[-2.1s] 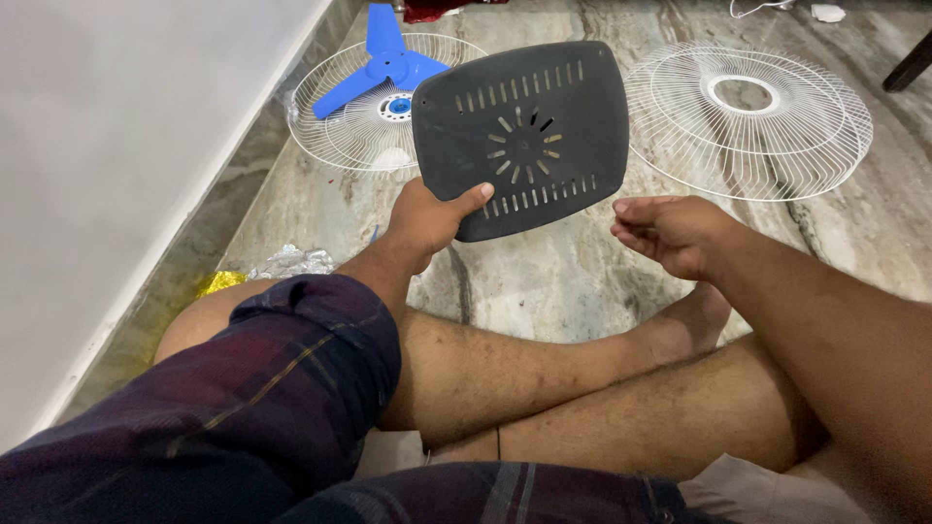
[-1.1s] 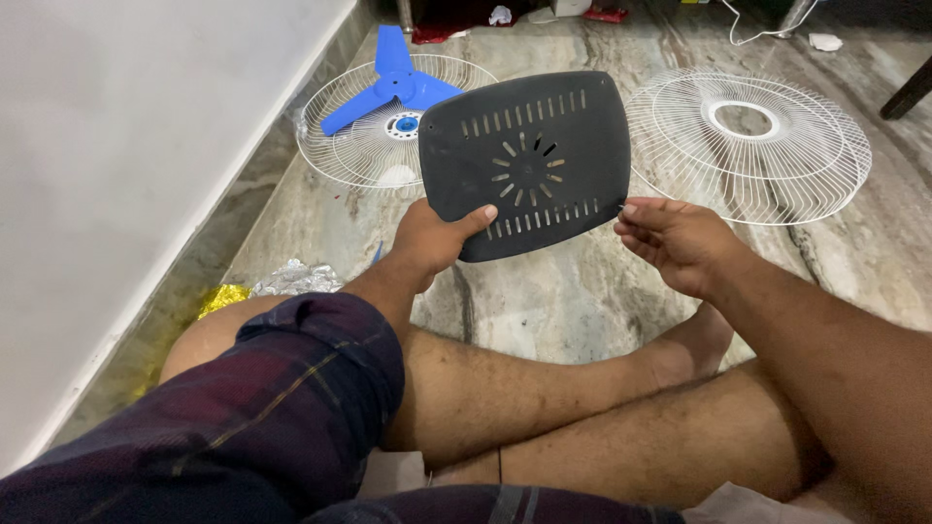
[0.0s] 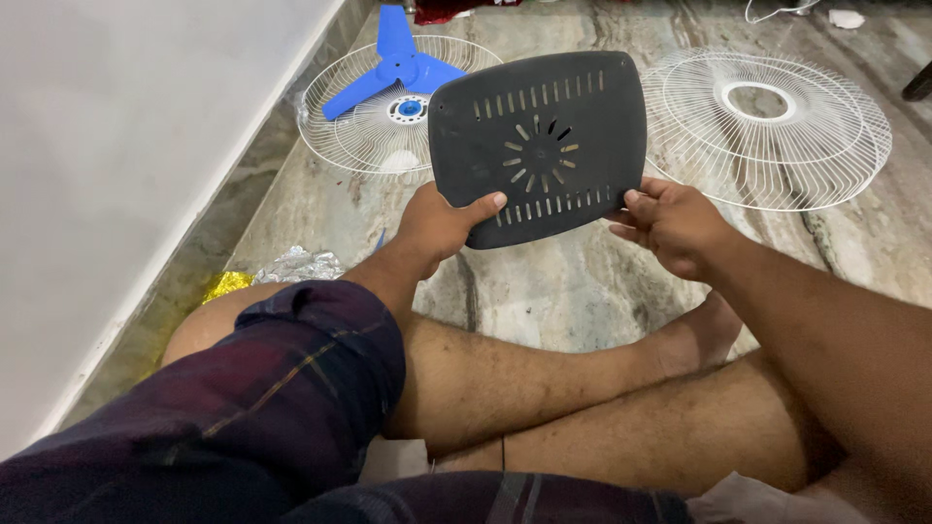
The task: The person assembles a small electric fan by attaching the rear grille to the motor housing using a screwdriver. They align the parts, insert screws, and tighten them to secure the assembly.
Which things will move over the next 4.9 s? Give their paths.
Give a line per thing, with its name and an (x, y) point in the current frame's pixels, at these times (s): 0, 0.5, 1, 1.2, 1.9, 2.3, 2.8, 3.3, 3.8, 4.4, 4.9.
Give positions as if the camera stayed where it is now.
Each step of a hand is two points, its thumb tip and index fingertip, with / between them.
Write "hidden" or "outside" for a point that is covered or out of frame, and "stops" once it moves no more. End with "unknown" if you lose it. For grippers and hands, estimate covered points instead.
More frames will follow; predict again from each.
fan body with black vented base plate: (539, 150) (537, 149) (531, 112) (545, 107) (559, 130) (530, 114) (529, 125) (529, 125) (528, 127) (526, 132) (526, 143)
small blue screwdriver: hidden hidden hidden hidden hidden (462, 292) (523, 295) (538, 306) (552, 317) (546, 298) (649, 222)
small blue scissors: hidden hidden hidden hidden hidden (458, 290) (539, 298) (578, 296) hidden hidden (596, 298)
thin blue pointed tool: hidden hidden hidden hidden hidden (461, 298) (525, 297) (556, 300) (562, 304) (571, 310) (571, 310)
small silver screw: hidden hidden (626, 160) (640, 160) (646, 171) (625, 169) (622, 178) (623, 177) (623, 180) (620, 181) (618, 194)
left hand: (501, 200)/(484, 197) (498, 198)/(482, 197) (486, 153)/(463, 169) (500, 147)/(476, 162) (517, 157)/(487, 176) (487, 164)/(467, 175) (487, 172)/(467, 172) (486, 176)/(463, 177) (486, 176)/(466, 177) (487, 180)/(468, 181) (487, 192)/(472, 190)
right hand: (631, 194)/(614, 189) (629, 191)/(606, 186) (546, 306)/(548, 289) (494, 307)/(487, 283) (407, 304)/(398, 287) (520, 313)/(467, 322) (560, 328)/(545, 323) (589, 310)/(603, 295) (573, 312)/(567, 310) (564, 291)/(549, 285) (651, 214)/(647, 222)

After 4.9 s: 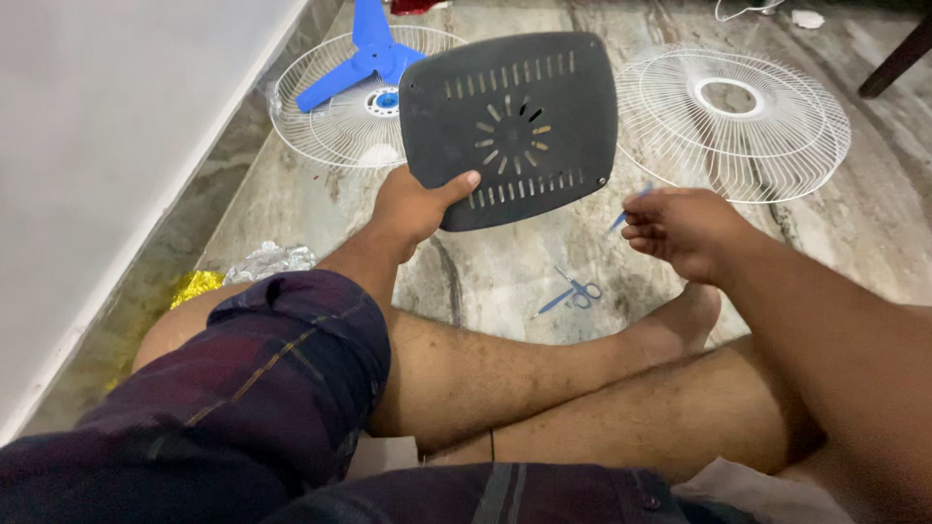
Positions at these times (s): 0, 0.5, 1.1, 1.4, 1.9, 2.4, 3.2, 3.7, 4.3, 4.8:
fan body with black vented base plate: (511, 132) (510, 137) (509, 136) (512, 138) (534, 146) (545, 158) (541, 153) stops
small blue screwdriver: (631, 210) (625, 218) (606, 218) (607, 221) (624, 216) (618, 221) (629, 199) (623, 210) stops
small silver screw: (601, 182) (601, 182) (602, 180) (602, 185) (614, 196) (611, 213) (615, 204) stops
left hand: (473, 181)/(457, 180) (474, 184)/(459, 181) (473, 184)/(456, 182) (476, 186)/(457, 180) (497, 192)/(472, 186) (503, 201)/(469, 176) (499, 196)/(467, 189) stops
right hand: (633, 201)/(629, 210) (630, 216)/(617, 220) (611, 211)/(598, 220) (609, 207)/(602, 214) (617, 219)/(619, 222) (622, 223)/(617, 227) (636, 197)/(633, 207) (625, 215)/(627, 220) (624, 214)/(622, 215) (619, 216)/(620, 224)

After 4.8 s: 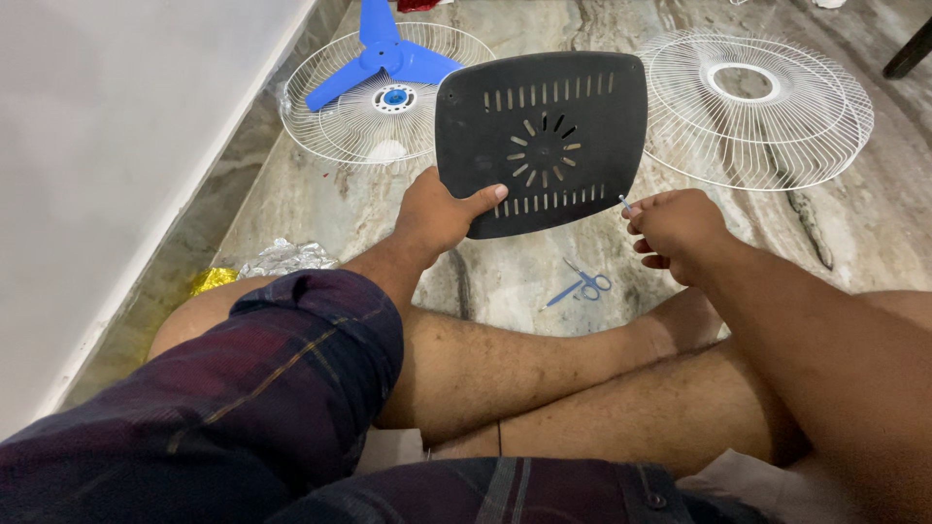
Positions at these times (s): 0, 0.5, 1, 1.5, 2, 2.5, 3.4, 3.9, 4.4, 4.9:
small blue screwdriver: (631, 211) (631, 206) (629, 217) (636, 208) (646, 181) (637, 187) (627, 214) (631, 209) (630, 207) (647, 179)
right hand: (627, 214)/(628, 221) (631, 217)/(639, 214) (636, 222)/(635, 236) (624, 219)/(636, 227) (643, 188)/(649, 188) (644, 192)/(645, 196) (628, 219)/(622, 220) (639, 215)/(641, 215) (639, 217)/(645, 216) (626, 202)/(641, 186)

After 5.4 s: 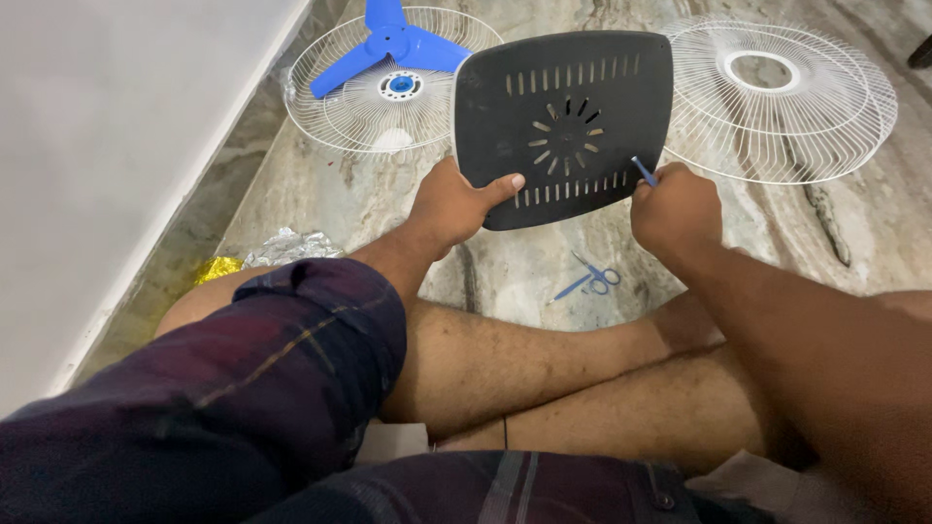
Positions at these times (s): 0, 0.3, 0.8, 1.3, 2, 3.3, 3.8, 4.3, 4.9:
small blue screwdriver: (645, 172) (649, 180) (655, 193) (652, 193) (652, 193) (656, 191) hidden hidden (653, 193)
right hand: (642, 180)/(654, 185) (638, 193)/(653, 199) (664, 197)/(674, 202) (661, 195)/(670, 202) (670, 206)/(672, 205) (662, 196)/(674, 197) (661, 195)/(663, 219) (670, 194)/(683, 213) (657, 200)/(668, 203)

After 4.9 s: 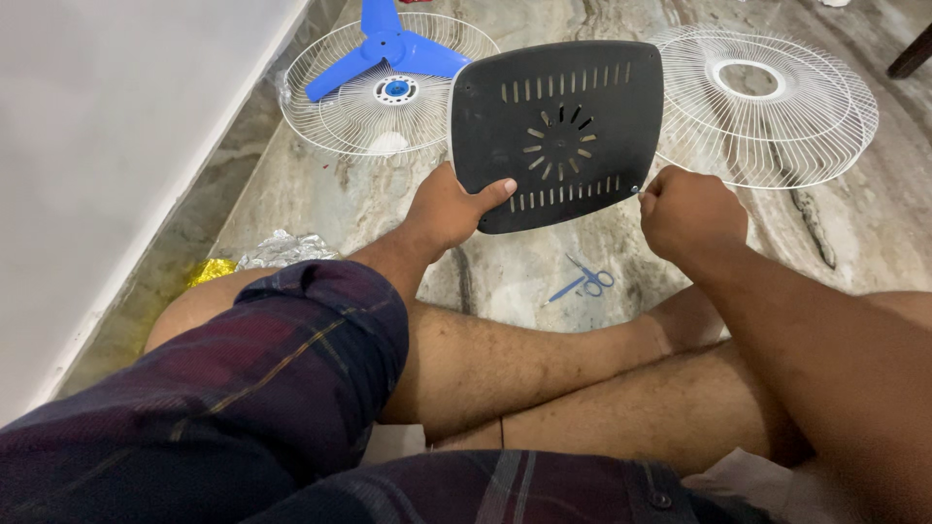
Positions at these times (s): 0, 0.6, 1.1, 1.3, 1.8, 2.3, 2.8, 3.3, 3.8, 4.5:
fan body with black vented base plate: (558, 138) (560, 141) (563, 143) (565, 147) (563, 144) (563, 146) (564, 148) (560, 168) (533, 198) (547, 201)
small blue screwdriver: (641, 194) (642, 196) (641, 195) (640, 202) (650, 196) (643, 200) (640, 197) (639, 208) (625, 217) (593, 221)
small silver screw: (635, 188) (636, 192) (635, 193) (634, 198) (637, 195) (636, 196) (635, 196) (624, 216) (608, 229) hidden
left hand: (511, 186)/(492, 184) (513, 188)/(492, 185) (513, 195)/(503, 183) (513, 197)/(506, 184) (514, 192)/(502, 185) (513, 192)/(498, 185) (514, 195)/(502, 184) (508, 214)/(494, 202) (484, 243)/(451, 251) (474, 175)/(469, 201)
right hand: (645, 201)/(656, 203) (647, 203)/(657, 206) (637, 203)/(658, 215) (648, 202)/(647, 209) (654, 198)/(657, 209) (652, 209)/(654, 208) (648, 205)/(650, 202) (643, 211)/(655, 217) (627, 215)/(622, 225) (559, 241)/(562, 240)

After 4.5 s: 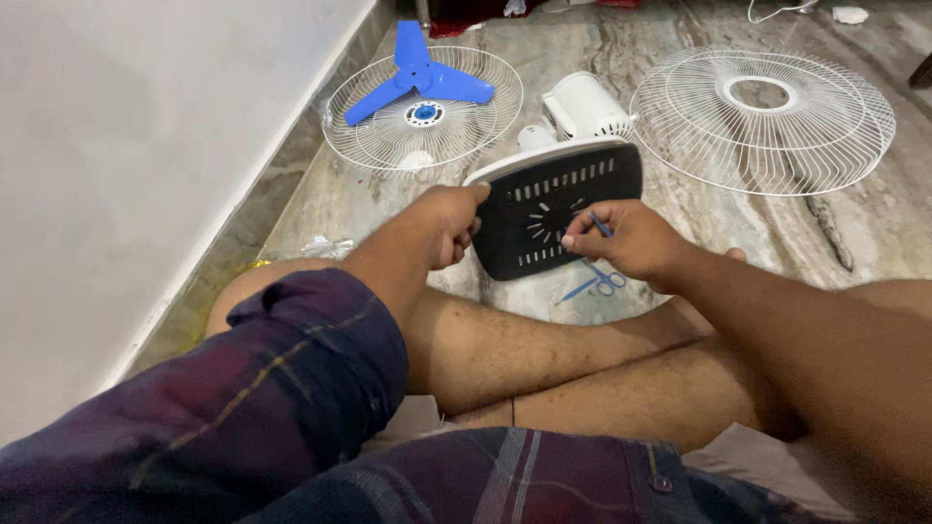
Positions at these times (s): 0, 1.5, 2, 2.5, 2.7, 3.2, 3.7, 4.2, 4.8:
fan body with black vented base plate: (555, 208) (546, 207) (541, 209) (547, 199) (566, 157) (586, 136) (562, 144) (571, 140) (597, 158)
small blue screwdriver: (600, 226) (622, 197) (668, 187) (652, 188) (638, 179) (585, 146) (725, 135) (660, 143) (571, 154)
small silver screw: hidden hidden (617, 232) (640, 209) (650, 198) (683, 164) (661, 161) (668, 156) (677, 187)
small silver screw: (559, 237) hidden hidden hidden hidden (543, 150) hidden hidden (527, 156)
left hand: (484, 187)/(480, 211) (514, 205)/(502, 219) (466, 224)/(443, 230) (477, 197)/(463, 189) (485, 162)/(472, 166) (509, 150)/(505, 144) (465, 141)/(468, 142) (475, 144)/(476, 132) (514, 168)/(508, 153)
right hand: (567, 246)/(571, 245) (592, 207)/(594, 211) (644, 190)/(648, 199) (626, 193)/(628, 201) (599, 183)/(603, 182) (548, 153)/(546, 151) (709, 135)/(706, 136) (686, 136)/(676, 154) (533, 162)/(535, 161)

